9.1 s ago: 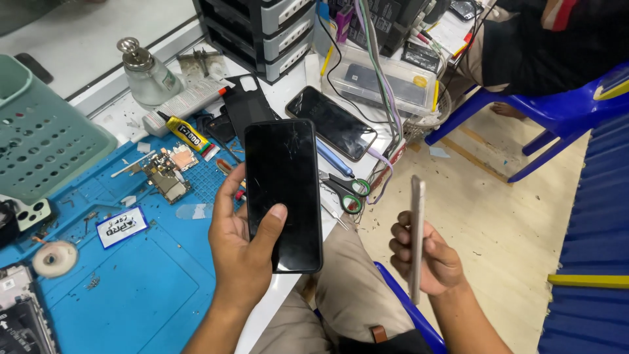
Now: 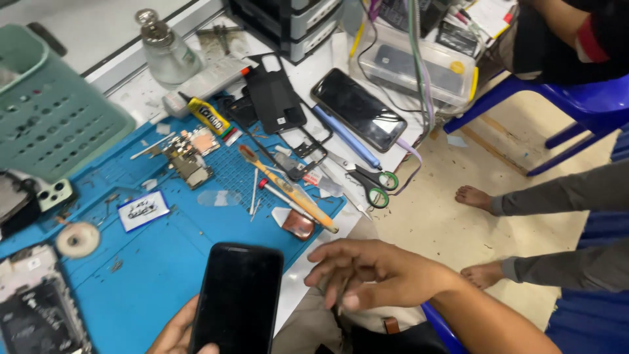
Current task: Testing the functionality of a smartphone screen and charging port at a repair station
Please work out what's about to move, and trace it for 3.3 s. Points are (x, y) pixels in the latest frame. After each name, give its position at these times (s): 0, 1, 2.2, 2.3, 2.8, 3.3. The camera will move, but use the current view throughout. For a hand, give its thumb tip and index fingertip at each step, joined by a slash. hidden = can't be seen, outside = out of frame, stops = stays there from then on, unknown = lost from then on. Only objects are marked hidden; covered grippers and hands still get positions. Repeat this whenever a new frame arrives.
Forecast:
black smartphone with cracked screen: (238, 303) (269, 293) (255, 295) (252, 294) (246, 290) (249, 296)
black phone case: (238, 305) (265, 298) (254, 297) (252, 296) (236, 291) (234, 290)
left hand: (219, 341)/(204, 295) (230, 299)/(244, 307) (218, 291)/(236, 298) (216, 290)/(234, 300) (214, 298)/(229, 294) (218, 310)/(232, 294)
right hand: (347, 303)/(309, 261) (331, 242)/(311, 234) (301, 241)/(298, 228) (298, 239)/(289, 232) (288, 258)/(284, 249) (277, 269)/(285, 266)

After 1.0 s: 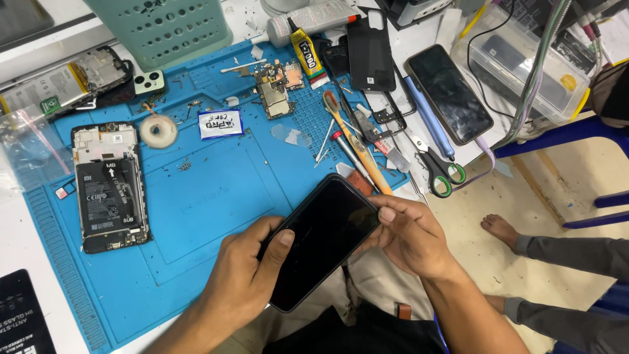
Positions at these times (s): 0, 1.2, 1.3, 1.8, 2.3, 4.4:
black smartphone with cracked screen: (316, 241) (310, 237) (309, 235) (303, 229) (308, 235) (398, 183)
black phone case: (316, 243) (310, 238) (308, 237) (298, 226) (299, 224) outside
left hand: (288, 232)/(293, 245) (277, 222)/(287, 235) (275, 221)/(285, 236) (276, 226)/(285, 228) (281, 237)/(288, 229) unknown
right hand: (386, 215)/(367, 202) (373, 201)/(369, 189) (371, 198)/(360, 190) (352, 214)/(348, 204) (342, 219)/(346, 220) (447, 184)/(443, 167)

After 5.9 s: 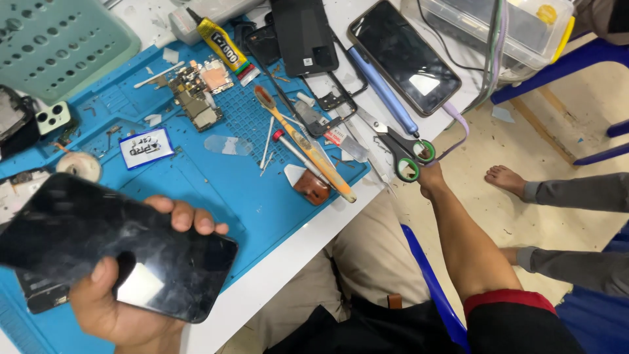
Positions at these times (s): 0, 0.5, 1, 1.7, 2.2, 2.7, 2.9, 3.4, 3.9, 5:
black smartphone with cracked screen: (118, 248) (127, 239) (111, 245) (189, 230) (182, 246) (153, 254) (161, 242) (191, 212) (205, 207) (190, 210)
white charging cable: hidden (443, 187) (471, 240) (370, 296) (308, 268) (304, 266) (285, 270) (290, 277) (284, 294) (270, 305)
left hand: (104, 271)/(160, 208) (67, 231)/(131, 193) (50, 237)/(124, 196) (143, 214)/(206, 185) (153, 235)/(211, 192) (154, 261)/(215, 200) (157, 254)/(224, 188) (196, 233)/(212, 184) (210, 219)/(203, 185) (184, 213)/(186, 182)
right hand: (419, 151)/(420, 154) (426, 211)/(422, 212) (460, 258)/(458, 267) (375, 293)/(355, 277) (308, 284)/(317, 282) (295, 286)/(319, 293) (286, 287)/(294, 267) (275, 256)/(270, 215) (266, 264)/(267, 229) (268, 236)/(254, 191)

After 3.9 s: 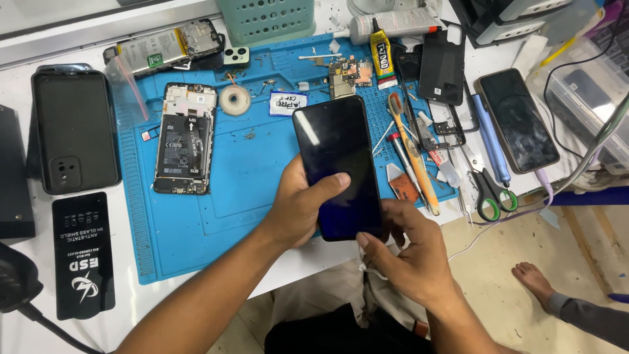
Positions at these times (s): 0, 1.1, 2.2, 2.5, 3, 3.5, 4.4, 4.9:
black smartphone with cracked screen: (338, 168) (327, 166) (327, 168) stops
white charging cable: (368, 265) (360, 268) (354, 266) (355, 267) (349, 266) stops
left hand: (347, 177)/(344, 151) (328, 165)/(330, 144) (298, 147)/(333, 133) (294, 140)/(331, 127) (287, 152)/(324, 138) (287, 153)/(327, 150) (290, 154)/(329, 152) (290, 158)/(331, 156)
right hand: (362, 235)/(372, 208) (378, 212)/(379, 172) (353, 230)/(367, 181) (354, 229)/(368, 182) (357, 233)/(368, 184) (357, 233)/(368, 186) (354, 234)/(369, 186) (348, 220)/(368, 188)

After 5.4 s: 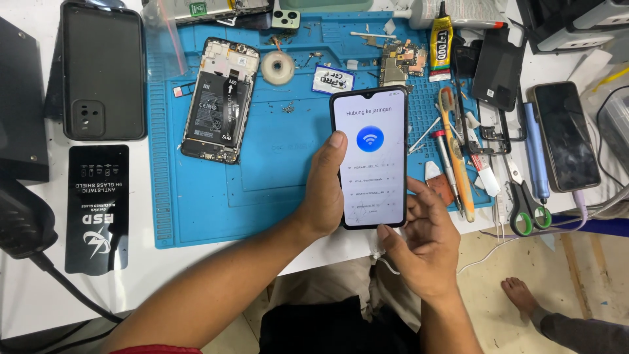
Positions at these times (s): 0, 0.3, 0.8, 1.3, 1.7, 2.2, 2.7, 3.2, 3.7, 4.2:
black smartphone with cracked screen: (370, 158) (370, 158) (370, 158) (372, 163) (371, 166) (375, 177) (374, 177) (375, 182) (374, 190) (386, 201)
white charging cable: (385, 263) (386, 263) (386, 262) (389, 267) (387, 270) (386, 279) (389, 282) (378, 278) (373, 285) (374, 295)
left hand: (341, 134)/(381, 138) (341, 135)/(381, 138) (340, 136)/(382, 140) (340, 138)/(385, 146) (336, 134)/(383, 141) (347, 141)/(389, 151) (349, 141)/(388, 153) (354, 135)/(397, 148) (355, 137)/(399, 156) (379, 153)/(417, 172)
right hand: (382, 227)/(407, 179) (378, 226)/(406, 180) (387, 228)/(407, 179) (388, 219)/(412, 181) (384, 226)/(417, 171) (377, 227)/(413, 177) (374, 224)/(411, 174) (384, 235)/(420, 179) (397, 238)/(419, 188) (424, 209)/(436, 151)

